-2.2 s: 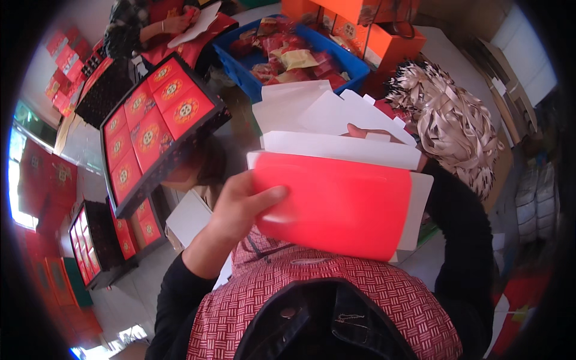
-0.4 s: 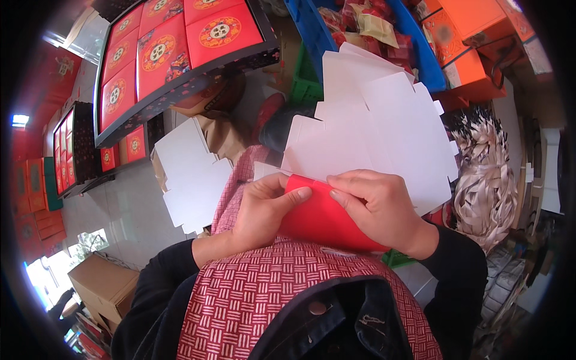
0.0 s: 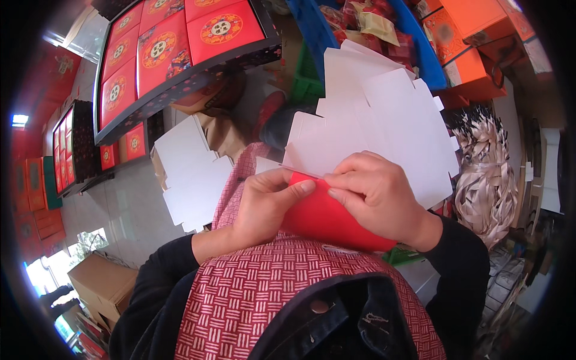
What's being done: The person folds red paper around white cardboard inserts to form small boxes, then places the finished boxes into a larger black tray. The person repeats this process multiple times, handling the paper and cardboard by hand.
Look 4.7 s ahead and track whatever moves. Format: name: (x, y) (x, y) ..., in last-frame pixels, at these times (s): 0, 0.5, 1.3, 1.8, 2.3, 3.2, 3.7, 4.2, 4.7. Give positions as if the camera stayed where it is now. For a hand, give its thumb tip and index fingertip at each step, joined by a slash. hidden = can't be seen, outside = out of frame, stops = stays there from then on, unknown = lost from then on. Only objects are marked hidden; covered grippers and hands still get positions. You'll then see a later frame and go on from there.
red cardboard gift box with white inside: (326, 216) (357, 177) (362, 120) (364, 117) (359, 115) (374, 136) (367, 156) (360, 170) (356, 158)
left hand: (308, 181)/(313, 184) (338, 129)/(339, 127) (365, 170)/(369, 156) (358, 157)/(359, 135) (355, 158)/(355, 136) (363, 192)/(367, 175) (329, 179)/(325, 147) (359, 130)/(358, 85) (348, 89)/(356, 90)
right hand: (338, 192)/(331, 180) (435, 240)/(432, 156) (374, 191)/(389, 162) (389, 155)/(392, 135) (389, 154)/(390, 134) (389, 135)/(389, 114) (383, 158)/(394, 138) (405, 155)/(414, 126) (403, 115)/(402, 106)

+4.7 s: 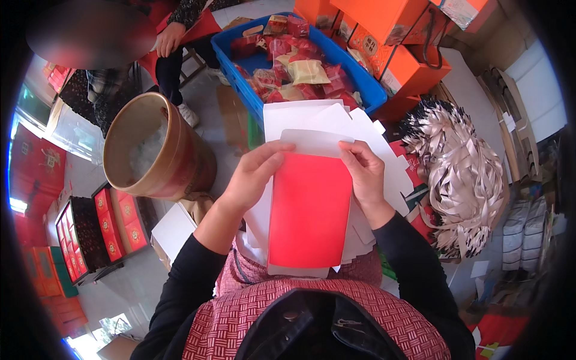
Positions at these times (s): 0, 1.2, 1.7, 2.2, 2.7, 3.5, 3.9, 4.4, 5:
red cardboard gift box with white inside: (310, 209) (312, 218) (315, 214) (313, 215) (310, 214) (308, 216) (305, 213) (299, 217) (248, 110)
left hand: (280, 154)/(291, 150) (289, 166)/(288, 145) (285, 167)/(287, 160) (285, 165)/(287, 157) (289, 166)/(289, 160) (301, 174)/(302, 163) (314, 165)/(306, 161) (286, 128)/(291, 130) (167, 115)/(182, 115)
right hand: (340, 154)/(338, 145) (310, 156)/(304, 152) (357, 149)/(351, 143) (341, 159)/(343, 160) (344, 159)/(347, 159) (345, 159)/(337, 156) (337, 152)/(335, 154) (329, 176)/(329, 165) (321, 74)/(319, 60)

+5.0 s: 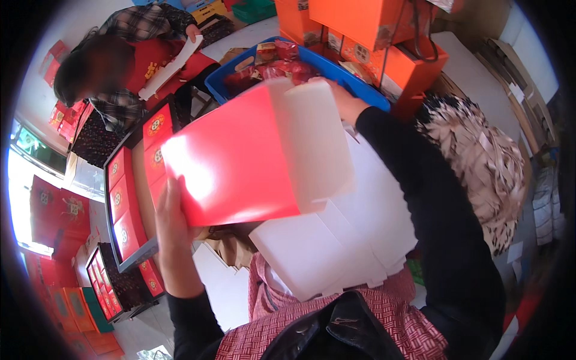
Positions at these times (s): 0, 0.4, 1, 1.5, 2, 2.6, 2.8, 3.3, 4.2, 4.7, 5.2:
red cardboard gift box with white inside: (248, 157) (250, 162) (272, 159) (336, 283) (333, 281) (331, 277) (329, 278) (328, 278) (333, 278) (338, 278) (332, 282)
left hand: (171, 178)/(186, 173) (190, 206)/(203, 190) (219, 217)/(227, 198) (276, 294)/(258, 251) (302, 252)/(311, 234) (314, 249)/(315, 234) (316, 256)/(304, 238) (316, 261)/(299, 241) (314, 258)/(308, 242) (320, 255)/(310, 240) (289, 258)/(313, 244)
right hand: (317, 98)/(311, 84) (309, 77)/(307, 67) (359, 21)/outside (360, 284)/(399, 234) (370, 243)/(360, 230) (329, 229)/(325, 228) (331, 230)/(327, 229) (334, 241)/(313, 228) (370, 215)/(365, 209) (380, 234)/(373, 226) (384, 240)/(377, 236)

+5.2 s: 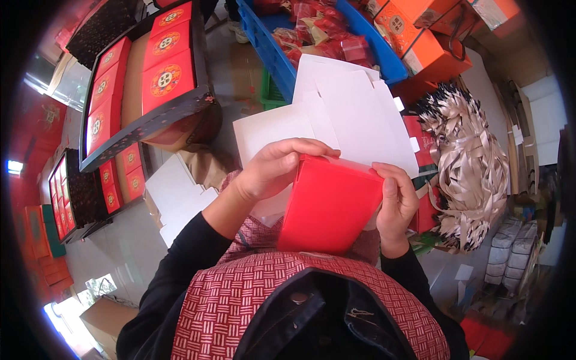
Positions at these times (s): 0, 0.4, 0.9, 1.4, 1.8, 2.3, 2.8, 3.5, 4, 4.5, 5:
red cardboard gift box with white inside: (328, 205) (331, 211) (328, 215) (335, 190) (302, 78) (156, 55) (130, 91) (138, 84) (142, 96) (147, 91) (156, 91)
left hand: (296, 158)/(323, 153) (301, 170)/(322, 171) (314, 170)/(328, 171) (303, 115)/(317, 120) (235, 92)/(257, 77) (130, 82)/(142, 77) (113, 95)/(112, 99) (115, 106)/(124, 95) (122, 99)/(121, 83) unknown
right hand: (387, 177)/(380, 172) (393, 189)/(379, 184) (388, 187)/(372, 182) (369, 166)/(358, 153) (323, 122)/(318, 94) (317, 98)/(312, 75) (317, 125)/(313, 99) (126, 80)/(124, 74) (119, 98)/(126, 91) (132, 99)/(130, 93) (134, 90)/(130, 77)

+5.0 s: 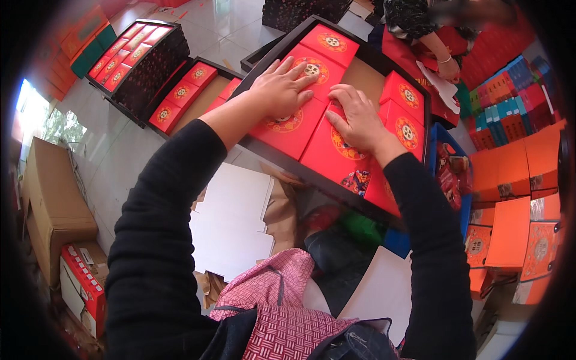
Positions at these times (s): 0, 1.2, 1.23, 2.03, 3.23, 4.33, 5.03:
red cardboard gift box with white inside: (344, 146) (369, 157) stops
red cardboard gift box with white inside: (385, 288) (385, 288) (382, 292) (386, 304) (352, 313) (343, 321) (341, 338)
left hand: (310, 93)/(314, 74) (360, 282)/(366, 258) (363, 283)/(369, 260) (391, 299)/(387, 297) (359, 326)/(368, 319) (368, 316)/(365, 313) (363, 333)/(365, 326)
right hand: (327, 112)/(332, 91) outside/(370, 355) (359, 346)/(374, 337) outside (375, 346)/(391, 332) (408, 304)/(392, 312) (383, 332)/(379, 327)

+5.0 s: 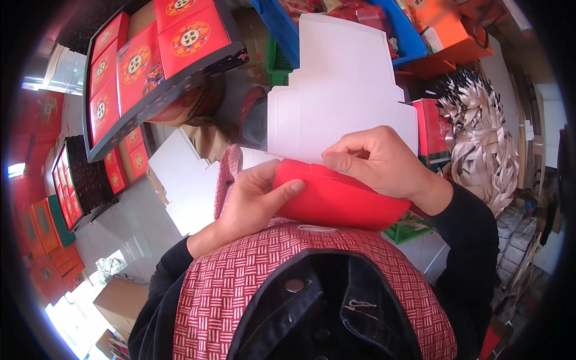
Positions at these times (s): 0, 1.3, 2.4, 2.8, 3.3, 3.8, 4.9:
red cardboard gift box with white inside: (337, 198) (312, 199) (330, 206) (373, 140) (332, 101) (328, 106) (370, 189)
left hand: (299, 184)/(305, 171) (283, 175)/(294, 170) (295, 183)/(306, 174) (385, 56)/(367, 63) (287, 193)/(289, 187) (224, 105)/(228, 93) (339, 198)/(353, 137)
right hand: (330, 164)/(328, 160) (320, 170)/(314, 160) (351, 197)/(338, 185) (408, 196)/(411, 135) (387, 148)/(388, 122) (402, 93)/(395, 90) (372, 135)/(354, 120)

